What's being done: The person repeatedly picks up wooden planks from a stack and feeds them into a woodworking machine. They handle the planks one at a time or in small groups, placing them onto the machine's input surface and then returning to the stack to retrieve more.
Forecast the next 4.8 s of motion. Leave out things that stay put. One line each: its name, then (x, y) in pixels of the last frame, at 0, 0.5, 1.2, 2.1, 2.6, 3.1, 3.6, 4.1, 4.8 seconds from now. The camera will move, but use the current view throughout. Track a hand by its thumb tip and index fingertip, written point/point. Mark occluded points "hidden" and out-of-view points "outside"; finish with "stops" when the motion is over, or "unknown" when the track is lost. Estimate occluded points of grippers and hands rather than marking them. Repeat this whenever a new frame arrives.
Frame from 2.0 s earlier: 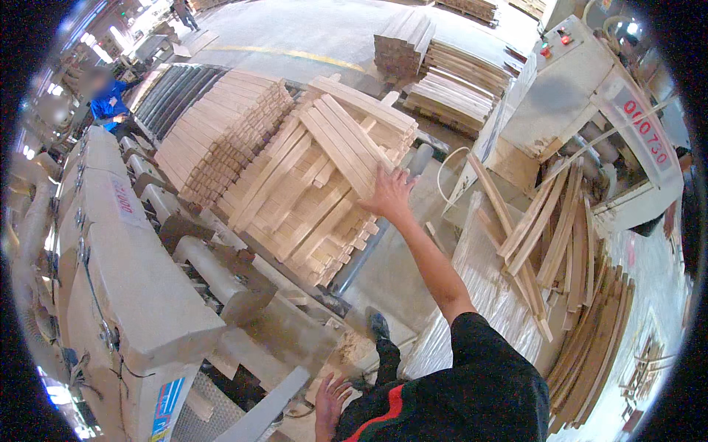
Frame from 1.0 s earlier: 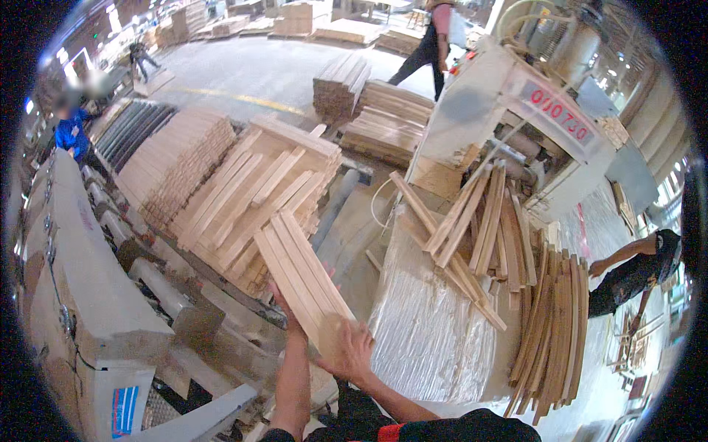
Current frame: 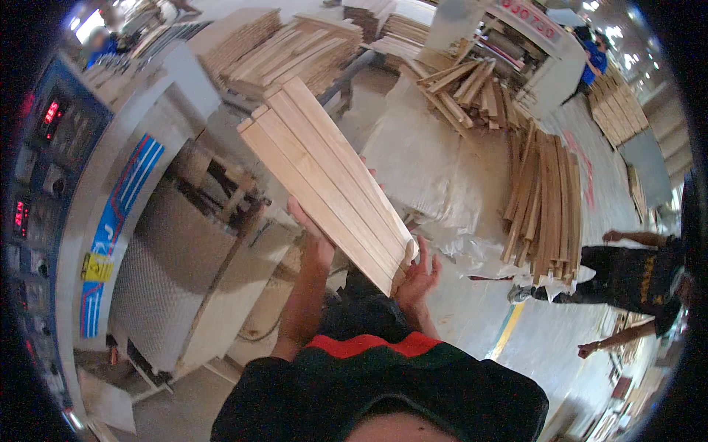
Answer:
bundle of wooden planks: (326, 182) (245, 276) (232, 285) (207, 272) (198, 262) (190, 254) (184, 242) (181, 237) (164, 225)
left hand: (287, 199)/(344, 156) (200, 290)/(215, 247) (214, 300)/(223, 281) (229, 298)/(239, 295) (223, 294)/(228, 288) (213, 289)/(216, 285) (206, 280)/(208, 274) (204, 275)/(207, 270) (301, 237)/(305, 235)
right hand: (436, 260)/(420, 239) (319, 298)/(316, 290) (284, 309)/(287, 302) (248, 298)/(251, 292) (237, 284)/(241, 286) (223, 276)/(226, 280) (218, 267)/(222, 270) (217, 268)/(218, 270) (317, 192)/(319, 199)

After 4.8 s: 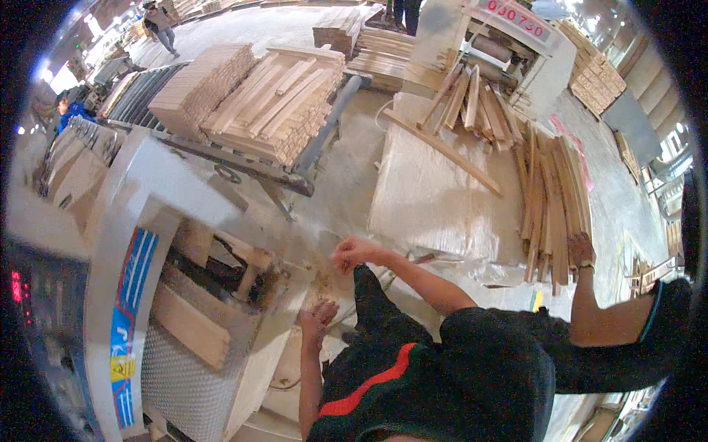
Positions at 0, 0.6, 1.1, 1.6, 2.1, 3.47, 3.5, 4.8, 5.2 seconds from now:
bundle of wooden planks: (304, 53) (299, 36) (301, 43) (327, 56) (316, 75) (313, 119) (314, 119) (238, 369) (243, 381)
left hand: (326, 306)/(328, 301) (311, 241)/(311, 243) (296, 153)/(285, 150) (295, 126)/(274, 121) (300, 131)/(278, 131) (286, 172)/(292, 183) (289, 171)/(294, 183) (303, 380)/(295, 376) (287, 384)/(286, 378)
right hand: (334, 259)/(337, 265) (317, 64)/(326, 57) (318, 69)/(332, 61) (327, 117)/(343, 115) (308, 138)/(328, 133) (303, 165)/(314, 167) (303, 166)/(315, 168) (309, 378)/(297, 358) (295, 377)/(289, 366)

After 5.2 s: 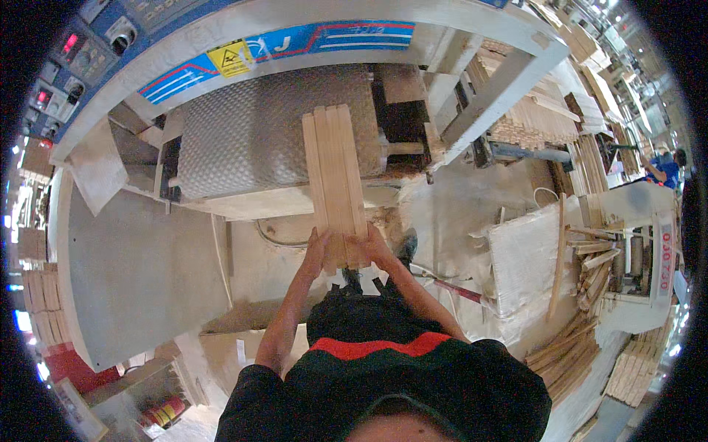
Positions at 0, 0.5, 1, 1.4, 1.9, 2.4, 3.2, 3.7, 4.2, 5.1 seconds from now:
bundle of wooden planks: (335, 185) (334, 178) (333, 169) (334, 158) (331, 145) (332, 132) (328, 112) stops
bundle of wooden planks: hidden hidden hidden hidden hidden hidden (540, 96) (540, 96) (541, 93) (551, 106)
left hand: (325, 231)/(325, 227) (331, 218)/(332, 213) (326, 208)/(329, 204) (323, 187)/(324, 183) (320, 190)/(325, 186) (319, 190)/(325, 190) (363, 218)/(370, 217) (501, 180)/(497, 170) (505, 98)/(502, 69) (532, 130)/(524, 112)
right hand: (347, 235)/(349, 223) (347, 219)/(348, 209) (348, 205)/(347, 202) (347, 194)/(344, 191) (343, 184)/(339, 179) (344, 185)/(339, 184) (373, 203)/(369, 206) (508, 169)/(504, 171) (557, 111)/(566, 127) (535, 117)/(547, 127)

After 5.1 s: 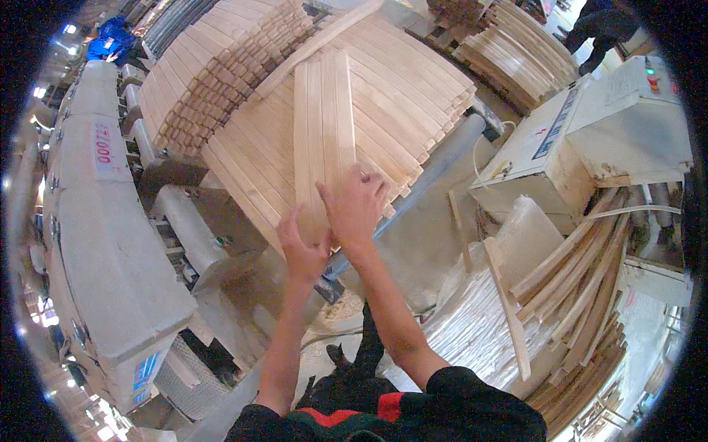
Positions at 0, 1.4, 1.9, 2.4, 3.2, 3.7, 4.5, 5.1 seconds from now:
bundle of wooden planks: (325, 144) (332, 440) outside outside (261, 365) (273, 377) outside outside
single wooden plank: (317, 42) (317, 42) hidden hidden (323, 40) (334, 128) (373, 395) (264, 412)
left hand: (332, 229)/(298, 207) (287, 416)/(352, 401) outside (260, 437)/(308, 438) (236, 357)/(278, 328) (243, 362)/(286, 332) (277, 436)/(318, 429) (224, 438)/(234, 425)
right hand: (324, 189)/(364, 167) (326, 436)/(364, 430) outside outside/(321, 440) (251, 85)/(266, 70) (353, 215)/(362, 171) outside/(359, 433) outside/(295, 441)

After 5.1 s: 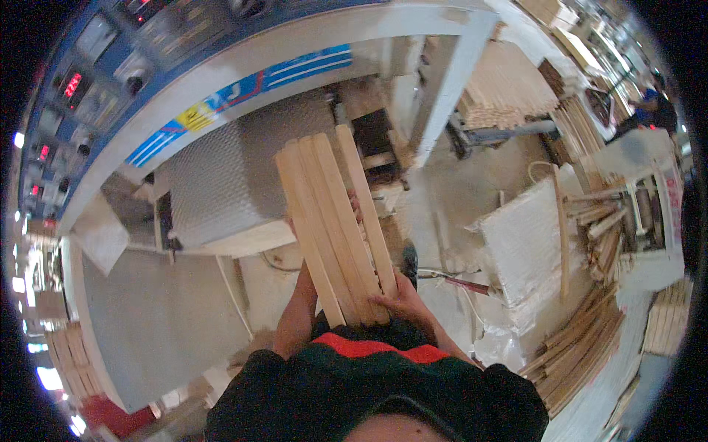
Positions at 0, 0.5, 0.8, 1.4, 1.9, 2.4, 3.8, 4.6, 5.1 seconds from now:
bundle of wooden planks: (330, 229) (322, 232) (322, 225) (314, 217) (318, 205) (313, 188) (292, 160) (290, 148) (287, 141)
single wooden plank: (366, 208) (315, 231) (323, 224) (323, 213) (311, 205) (308, 193) (285, 170) (296, 149) (297, 142)
left hand: (295, 205)/(338, 187) (279, 229)/(305, 217) (287, 236)/(299, 230) (295, 245)/(302, 238) (302, 225)/(300, 217) (299, 220)/(300, 213) (278, 212)/(284, 205) (276, 192)/(279, 190) (269, 190)/(275, 186)
right hand: (370, 298)/(378, 268) (350, 288)/(357, 271) (346, 285)/(352, 266) (335, 273)/(342, 252) (331, 261)/(338, 241) (327, 246)/(332, 227) (311, 204)/(309, 203) (303, 184)/(303, 183) (304, 175)/(301, 183)

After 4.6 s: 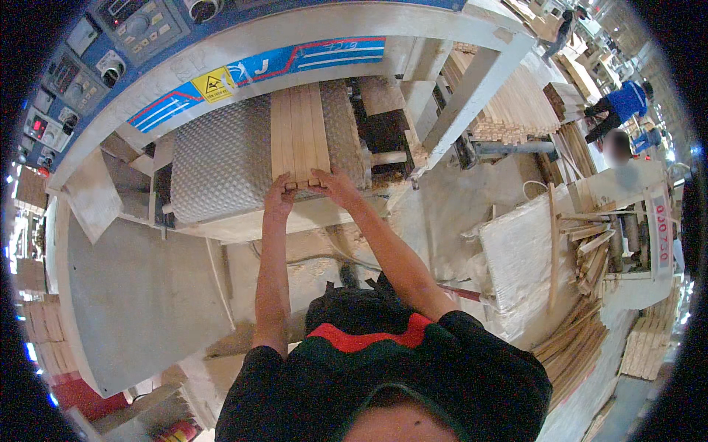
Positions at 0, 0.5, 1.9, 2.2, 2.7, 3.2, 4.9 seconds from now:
bundle of wooden planks: (300, 135) (297, 128) (248, 135) (248, 135) (248, 135) hidden hidden
bundle of wooden planks: hidden hidden (483, 88) (486, 87) (489, 93) (489, 91) (499, 119)
left hand: (284, 176)/(286, 175) (277, 173)/(282, 170) (411, 208)/(406, 211) (421, 201)/(415, 205) (442, 189)/(438, 191) (450, 178)/(447, 182) (507, 147)/(482, 120)
right hand: (315, 170)/(313, 169) (317, 161)/(311, 169) (484, 119)/(510, 123) (479, 118)/(506, 121) (487, 135)/(514, 141) (485, 135)/(507, 126) (497, 164)/(509, 156)

